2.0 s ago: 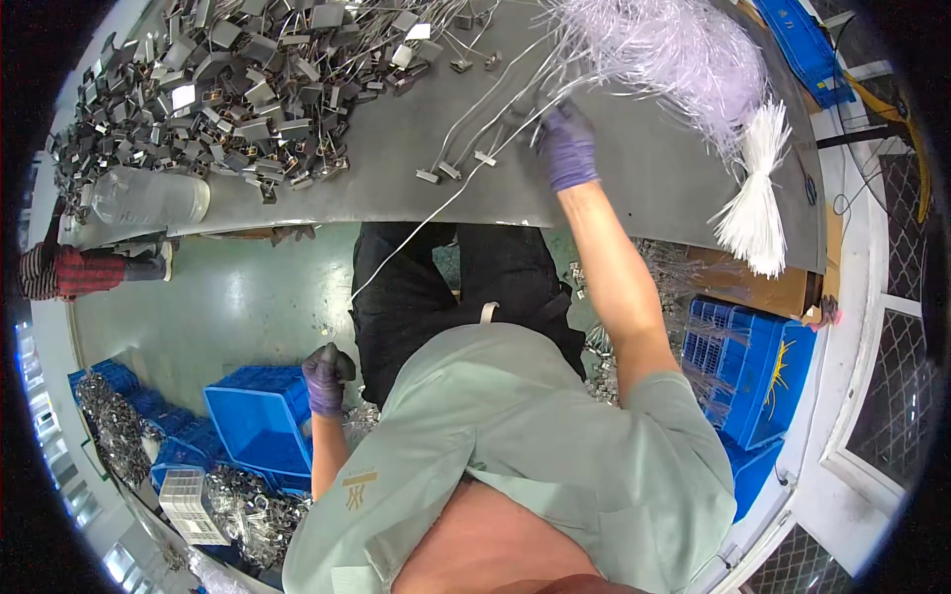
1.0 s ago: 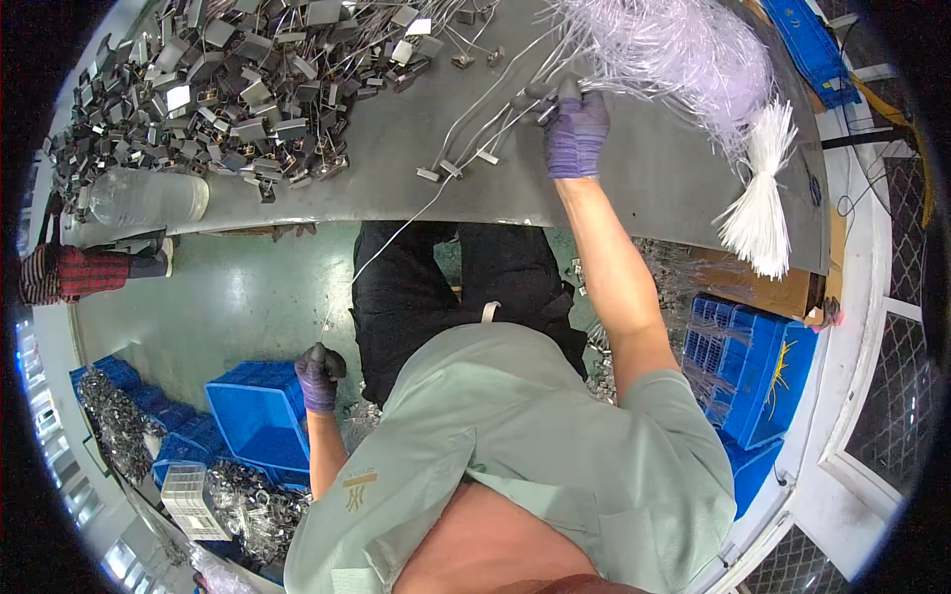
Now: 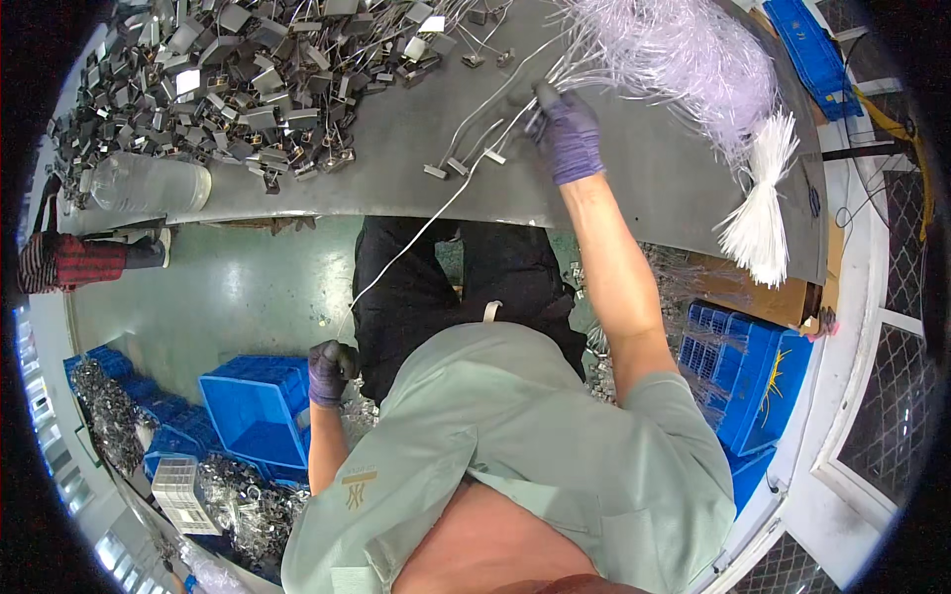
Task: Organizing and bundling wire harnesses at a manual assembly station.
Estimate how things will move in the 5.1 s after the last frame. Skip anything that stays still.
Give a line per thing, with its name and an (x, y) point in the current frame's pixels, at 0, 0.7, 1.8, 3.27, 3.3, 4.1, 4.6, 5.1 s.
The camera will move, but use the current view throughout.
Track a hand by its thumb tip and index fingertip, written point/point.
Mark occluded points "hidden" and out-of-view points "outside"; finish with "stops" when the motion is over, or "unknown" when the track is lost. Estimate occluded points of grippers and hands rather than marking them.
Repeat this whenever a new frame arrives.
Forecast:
white wire with metal connector: (425, 227) (408, 189) (433, 153) hidden hidden hidden hidden hidden
white wire with metal connector: hidden hidden hidden (420, 74) (411, 89) (379, 213) (379, 189) (404, 155)
small bunch of clear plastic sleeves: (585, 77) (540, 77) (487, 123) (517, 73) (515, 71) (544, 50) (511, 80) (516, 71)
left hand: (332, 344)/(342, 371) (336, 295)/(349, 336) (359, 206)/(397, 214) (380, 154)/(383, 144) (367, 168)/(372, 164) (316, 348)/(316, 370) (329, 328)/(335, 349) (362, 289)/(368, 313)
right hand: (541, 87)/(529, 92) (480, 98)/(468, 108) (396, 211)/(414, 216) (453, 119)/(447, 128) (445, 116)/(439, 124) (485, 65)/(479, 70) (422, 112)/(419, 123) (410, 132)/(420, 146)

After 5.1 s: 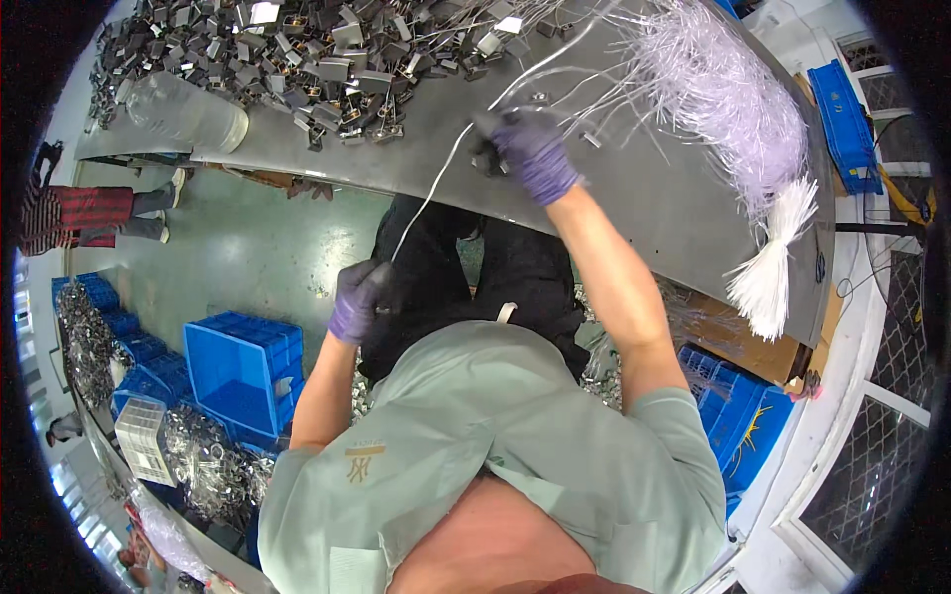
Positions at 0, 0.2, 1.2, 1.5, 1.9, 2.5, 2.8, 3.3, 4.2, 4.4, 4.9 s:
white wire with metal connector: hidden hidden hidden (511, 26) (423, 170) (402, 187) (406, 187) (435, 165) (504, 98) (538, 88) (564, 88)
small bunch of clear plastic sleeves: (582, 89) (572, 108) (621, 121) (600, 113) (541, 89) (581, 74) (577, 76) (585, 83) (568, 98) (591, 86) (676, 140)
left hand: (387, 264)/(386, 290) (396, 232)/(395, 251) (526, 83)/(515, 64) (486, 80)/(490, 73) (370, 266)/(373, 280) (314, 308)/(305, 286) (319, 298)/(315, 271) (361, 261)/(361, 229) (439, 132)/(468, 158) (496, 131)/(498, 134) (511, 74)/(509, 52)
right hand: (471, 122)/(475, 138) (448, 143)/(457, 171) (588, 160)/(586, 170) (566, 153)/(559, 169) (454, 124)/(453, 121) (530, 81)/(522, 78) (513, 90)/(500, 90) (490, 106)/(493, 118) (464, 155)/(475, 161) (520, 129)/(524, 130) (653, 168)/(643, 171)

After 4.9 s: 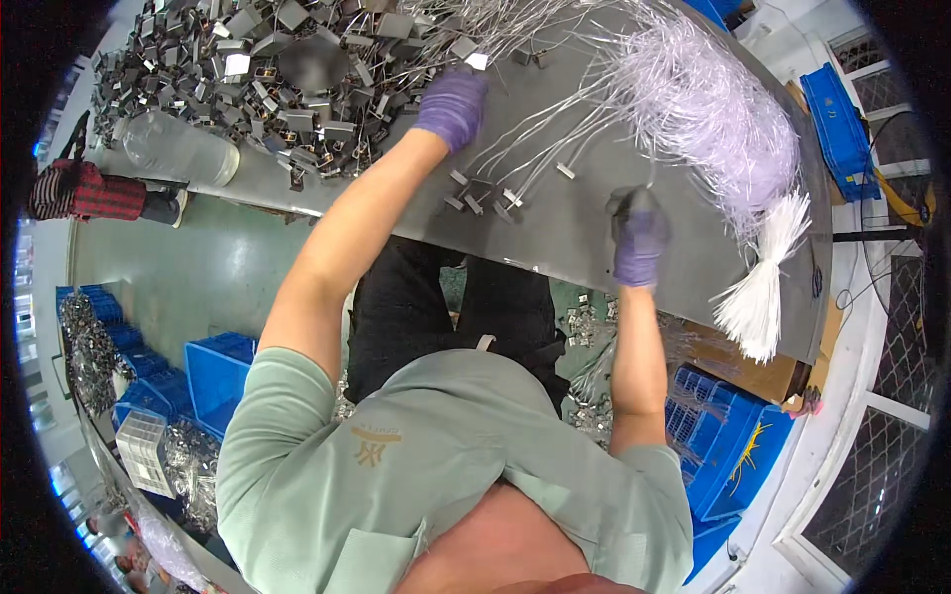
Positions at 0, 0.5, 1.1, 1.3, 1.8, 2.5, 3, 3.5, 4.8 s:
white wire with metal connector: hidden (419, 134) (400, 238) (396, 239) (407, 237) (411, 241) (412, 245) (424, 211) hidden
small bunch of clear plastic sleeves: (651, 166) (557, 146) (543, 107) (582, 91) (601, 94) (602, 96) (602, 95) (539, 142) (683, 174)
left hand: (484, 107)/(482, 85) (386, 234)/(388, 223) (327, 373)/(330, 372) (323, 371)/(325, 369) (324, 360)/(329, 349) (324, 363)/(328, 350) (326, 364)/(331, 352) (357, 345)/(367, 335) (392, 221)/(389, 201)
right hand: (627, 197)/(618, 201) (531, 180)/(524, 178) (490, 119)/(486, 115) (548, 101)/(546, 100) (575, 98)/(571, 96) (577, 102)/(571, 103) (577, 100)/(568, 106) (450, 176)/(451, 176) (660, 170)/(652, 175)

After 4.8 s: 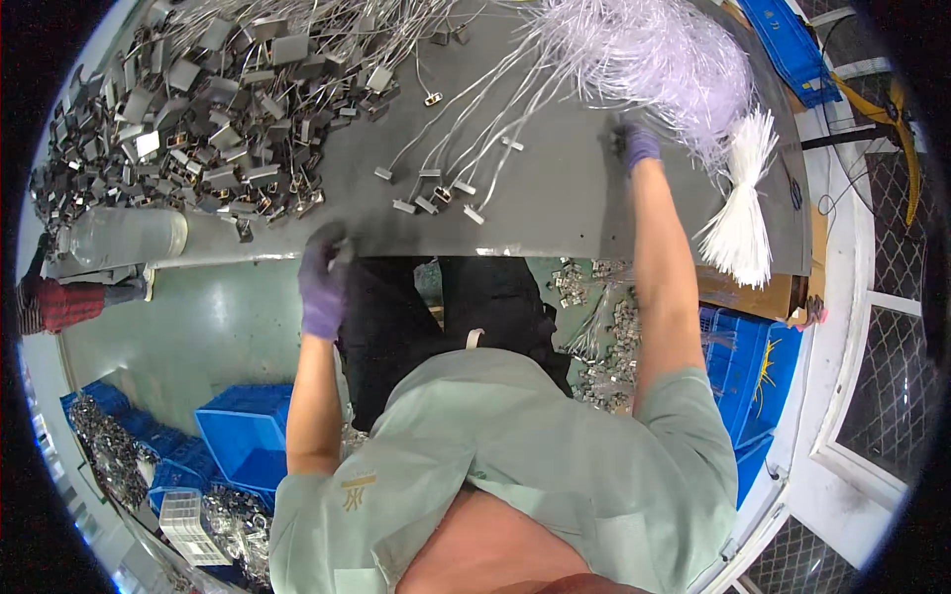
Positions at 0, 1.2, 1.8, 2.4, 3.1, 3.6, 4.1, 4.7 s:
white wire with metal connector: hidden hidden hidden hidden hidden hidden (407, 51) (326, 257)
small bunch of clear plastic sleeves: (636, 116) (653, 166) (631, 156) (554, 139) (552, 140) (626, 134) (603, 129) (457, 71)
left hand: (348, 245)/(340, 225) (472, 240)/(479, 202) (553, 166)/(547, 157) (546, 105)/(543, 96) (561, 160)/(557, 145) (482, 112)/(473, 86) (404, 126)/(398, 112) (313, 362)/(327, 354)
right hand: (611, 118)/(604, 124) (637, 183)/(631, 186) (614, 167)/(603, 167) (573, 173)/(567, 164) (564, 168)/(566, 161) (624, 173)/(622, 163) (584, 167)/(575, 170) (391, 124)/(384, 129)

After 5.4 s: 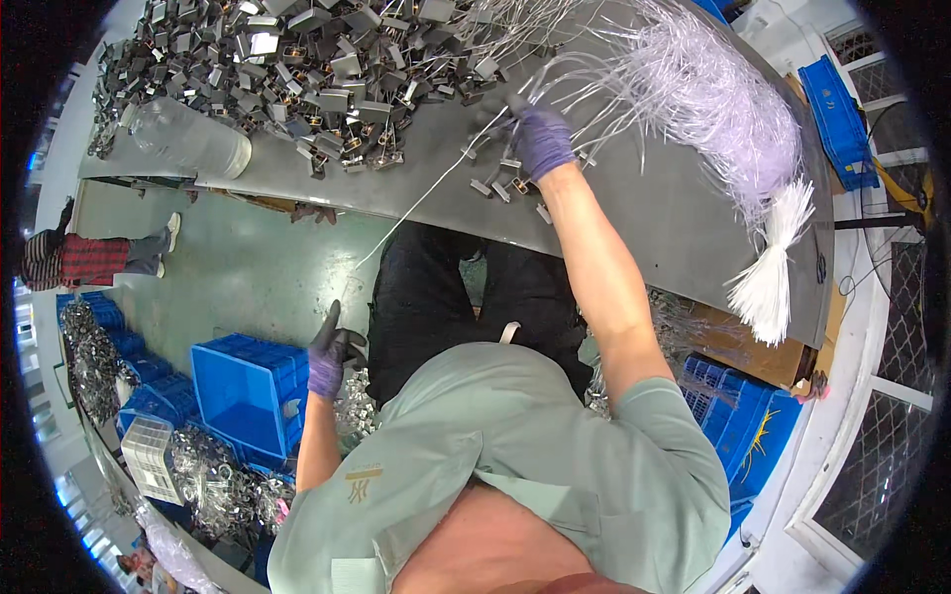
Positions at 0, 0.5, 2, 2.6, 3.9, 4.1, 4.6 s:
white wire with metal connector: (407, 215) (444, 168) hidden hidden hidden hidden hidden
white wire with metal connector: hidden hidden hidden (510, 44) (455, 102) (425, 175) (407, 212)
small bunch of clear plastic sleeves: (574, 74) (585, 58) (671, 135) (636, 157) (548, 119) (530, 91) (573, 62)
left hand: (347, 330)/(337, 302) (398, 296)/(392, 252) (503, 104)/(478, 67) (501, 86)/(491, 63) (427, 159)/(431, 158) (382, 270)/(389, 276) (345, 354)/(355, 346)
right hand: (505, 98)/(495, 104) (527, 81)/(521, 87) (692, 173)/(687, 156) (628, 191)/(622, 184) (517, 166)/(512, 164) (454, 137)/(454, 137) (517, 76)/(507, 83)

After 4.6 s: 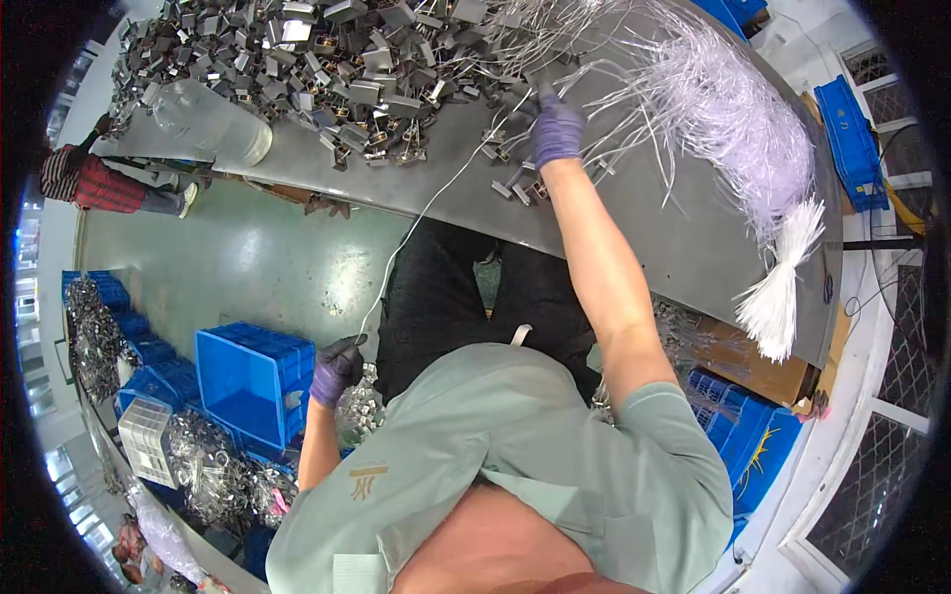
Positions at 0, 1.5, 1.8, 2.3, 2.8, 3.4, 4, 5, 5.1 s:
white wire with metal connector: (426, 209) (437, 209) (470, 185) (503, 142) (531, 116) hidden hidden hidden hidden
white wire with metal connector: hidden hidden hidden hidden hidden (506, 84) (447, 187) (427, 208) (434, 205)
small bunch of clear plastic sleeves: (597, 71) (617, 73) (568, 107) (554, 111) (566, 101) (692, 171) (565, 115) (578, 112) (602, 101)
left hand: (355, 347)/(365, 340) (362, 334)/(375, 323) (407, 303)/(420, 296) (432, 244)/(441, 226) (476, 190)/(491, 191) (494, 121)/(483, 110) (381, 288)/(390, 293) (355, 309)/(367, 314) (361, 302)/(374, 307)
right hand: (542, 82)/(532, 88) (587, 83)/(573, 86) (502, 142)/(508, 147) (477, 174)/(479, 166) (503, 156)/(505, 160) (684, 204)/(672, 203) (497, 145)/(489, 144) (505, 130)/(512, 122) (520, 122)/(527, 122)

